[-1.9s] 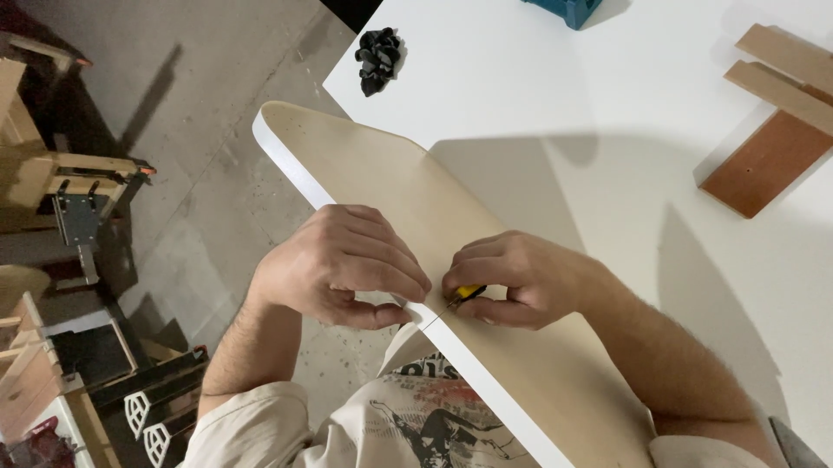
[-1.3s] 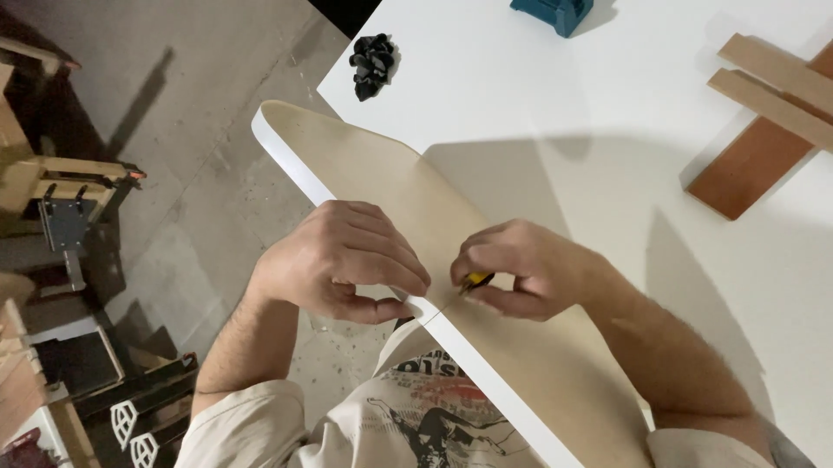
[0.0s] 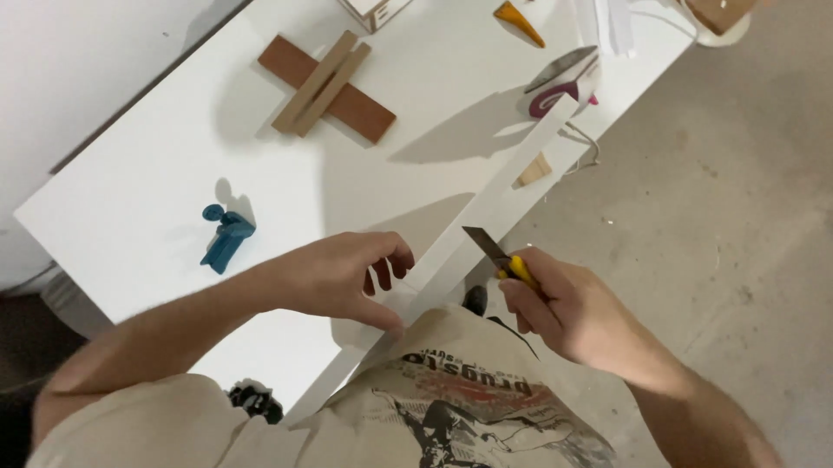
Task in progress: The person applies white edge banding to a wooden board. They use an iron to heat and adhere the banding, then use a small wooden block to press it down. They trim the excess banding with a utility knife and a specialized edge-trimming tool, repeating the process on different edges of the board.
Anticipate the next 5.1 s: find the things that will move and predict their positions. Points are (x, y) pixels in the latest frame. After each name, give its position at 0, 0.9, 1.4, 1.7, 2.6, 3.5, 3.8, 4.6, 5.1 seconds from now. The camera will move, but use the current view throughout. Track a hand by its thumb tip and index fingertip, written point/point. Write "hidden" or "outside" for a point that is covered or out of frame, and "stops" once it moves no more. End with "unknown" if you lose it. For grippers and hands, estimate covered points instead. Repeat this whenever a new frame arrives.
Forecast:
wooden board with white edge banding: (423, 279) (400, 302) (408, 287) (406, 279) (405, 269) (407, 275) (409, 275) (404, 272) (399, 274)
yellow utility knife: (515, 268) (499, 323) (486, 302) (480, 302) (479, 296) (481, 299) (481, 299) (479, 291) (479, 292)
left hand: (399, 331)/(401, 272) (438, 284)/(439, 259) (433, 265)/(423, 263) (428, 261)/(420, 261) (424, 254)/(421, 254) (426, 257)/(424, 256) (425, 258)/(423, 256) (421, 257)/(413, 255) (418, 260)/(411, 258)
right hand: (509, 285)/(509, 299) (483, 340)/(491, 329) (470, 318)/(478, 311) (468, 316)/(472, 301) (464, 311)/(468, 301) (465, 316)/(473, 306) (465, 318)/(475, 307) (465, 318)/(483, 315) (463, 322)/(483, 312)

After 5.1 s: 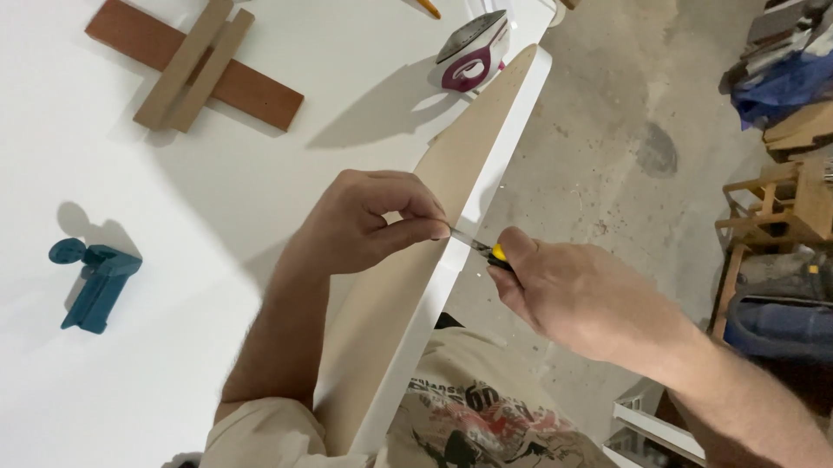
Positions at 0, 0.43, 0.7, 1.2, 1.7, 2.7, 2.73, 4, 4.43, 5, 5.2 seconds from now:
wooden board with white edge banding: (424, 254) (423, 254) (425, 257) (429, 250) (418, 258) (430, 252) (432, 251) hidden (415, 282) (483, 301) (492, 319)
yellow utility knife: (498, 255) (498, 255) (498, 257) (510, 267) (470, 296) (610, 235) (612, 238) (482, 44) (501, 66) stops
left hand: (445, 231)/(434, 231) (444, 234)/(438, 232) (446, 233)/(438, 233) (438, 194)/(449, 193) (443, 212)/(456, 209) (438, 262)/(451, 250) (439, 262)/(451, 250) unknown
right hand: (493, 290)/(505, 275) (491, 290)/(507, 280) (492, 289)/(505, 276) (469, 296)/(483, 250) (453, 274)/(460, 263) (579, 225)/(582, 230) (586, 230)/(589, 235) (477, 51)/(483, 46) outside unknown

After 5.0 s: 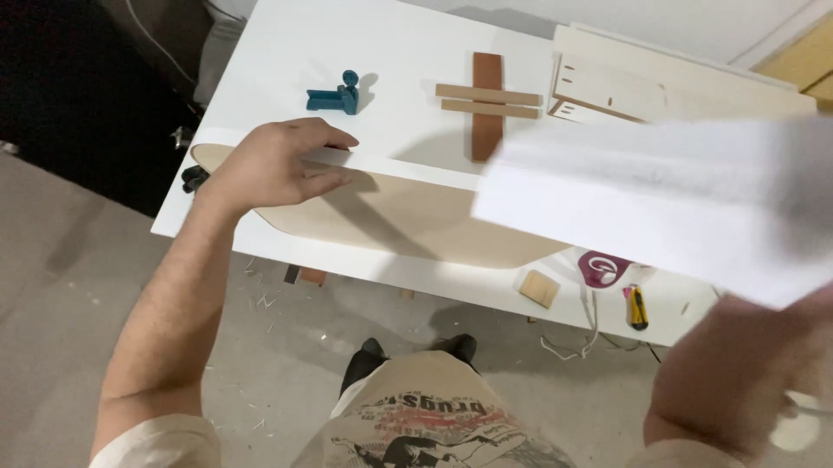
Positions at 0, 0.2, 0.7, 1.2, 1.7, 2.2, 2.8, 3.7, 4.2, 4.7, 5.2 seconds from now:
wooden board with white edge banding: (391, 205) (378, 209) (378, 215) (386, 211) (403, 205) (369, 214) (334, 200) stops
white and purple iron: (604, 266) (604, 266) (604, 266) (604, 266) (648, 254) (591, 188) (485, 182) (482, 169) (475, 167) (468, 168) (455, 170)
folded white paper sheet: (661, 166) (607, 99) (466, 190) (445, 196) (452, 195) (451, 197) (402, 192) (405, 180) (403, 180) (397, 177) (393, 180)
left hand: (346, 178)/(354, 145) (326, 169)/(339, 145) (355, 194)/(371, 171) (347, 177)/(368, 167) (357, 180)/(375, 166) (367, 178)/(380, 174) (357, 183)/(371, 184) (367, 174)/(359, 172) stops

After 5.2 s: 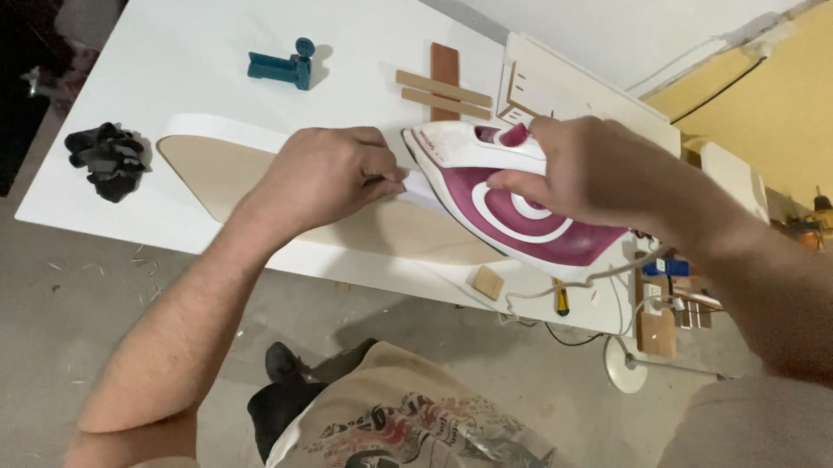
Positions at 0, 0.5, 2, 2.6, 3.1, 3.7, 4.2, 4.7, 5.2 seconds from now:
wooden board with white edge banding: (358, 208) (367, 214) (411, 212) (405, 211) (381, 196) (372, 190) (368, 193) stops
white and purple iron: (514, 195) (553, 219) (627, 289) (617, 281) stops
folded white paper sheet: (419, 190) (437, 200) (405, 133) (427, 129) (438, 128) (450, 134) (443, 134) stops
small wooden block: (487, 282) (487, 282) (487, 282) (565, 249) (536, 195) (485, 185) (516, 192) (536, 200) (498, 197)
left hand: (399, 187)/(389, 185) (401, 193)/(391, 188) (356, 112)/(333, 143) (368, 105)/(348, 130) (384, 112)/(386, 122) (385, 123)/(389, 132) (384, 123)/(386, 131) (381, 126)/(385, 128) (382, 130)/(383, 128)
right hand: (507, 194)/(524, 161) (530, 214)/(552, 174) (606, 295)/(618, 308) (553, 265)/(562, 245) (530, 226)/(539, 183) (481, 213)/(490, 171) (505, 222)/(517, 184) (525, 229)/(533, 189) (492, 227)/(494, 178)

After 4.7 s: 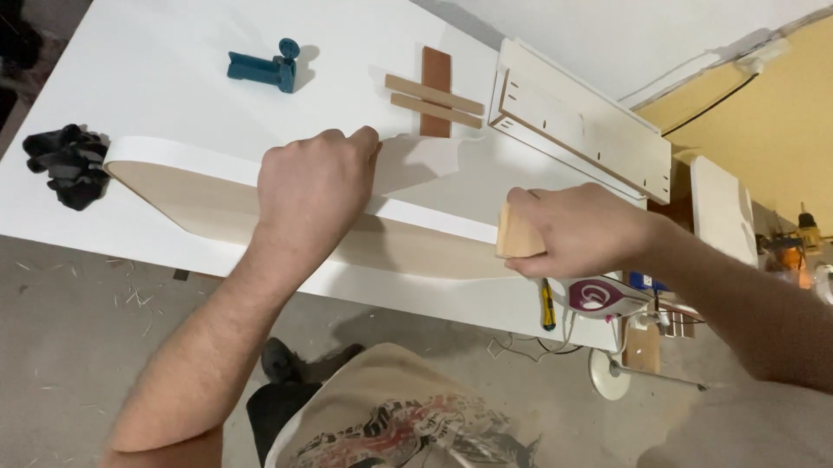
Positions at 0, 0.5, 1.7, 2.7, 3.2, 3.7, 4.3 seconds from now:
wooden board with white edge banding: (345, 221) (340, 223) (349, 224) (359, 232) (368, 236) stops
folded white paper sheet: (423, 164) (428, 162) (444, 166) (419, 163) (434, 174) (420, 170) (422, 172)
small wooden block: (518, 231) (478, 228) (544, 247) (419, 219) (502, 242) (427, 225) (429, 227)
left hand: (356, 151)/(361, 151) (356, 155)/(359, 151) (348, 136)/(334, 157) (356, 149)/(359, 147) stops
right hand: (506, 263)/(516, 218) (471, 262)/(476, 207) (544, 278)/(548, 233) (418, 256)/(426, 199) (496, 276)/(505, 223) (428, 265)/(434, 205) (425, 262)/(435, 206)

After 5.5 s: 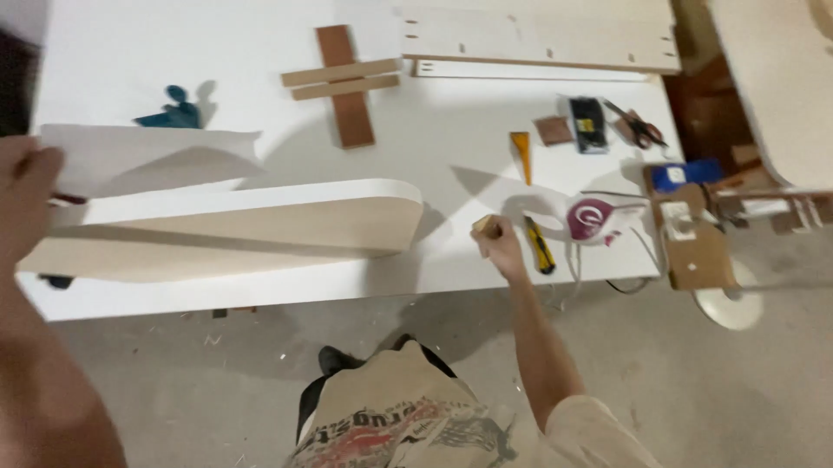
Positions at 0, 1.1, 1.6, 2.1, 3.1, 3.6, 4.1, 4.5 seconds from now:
wooden board with white edge banding: hidden (183, 256) (190, 263) (196, 269) (174, 265) (124, 282) (152, 294) (155, 296)
folded white paper sheet: hidden (427, 128) (469, 94) (476, 96) stops
small wooden block: (485, 226) (472, 146) (484, 129) (493, 114) stops
cross-shaped wooden stand: (342, 82) (342, 82) (342, 82) (334, 77) (309, 141) (309, 141) (332, 137) (307, 176)
right hand: (472, 231)/(479, 224) (486, 150)/(474, 147) (473, 112)/(496, 113) (320, 139)/(344, 105) (359, 255)/(366, 238) (335, 294)/(342, 288) (348, 203)/(362, 173) (337, 233)/(340, 216)

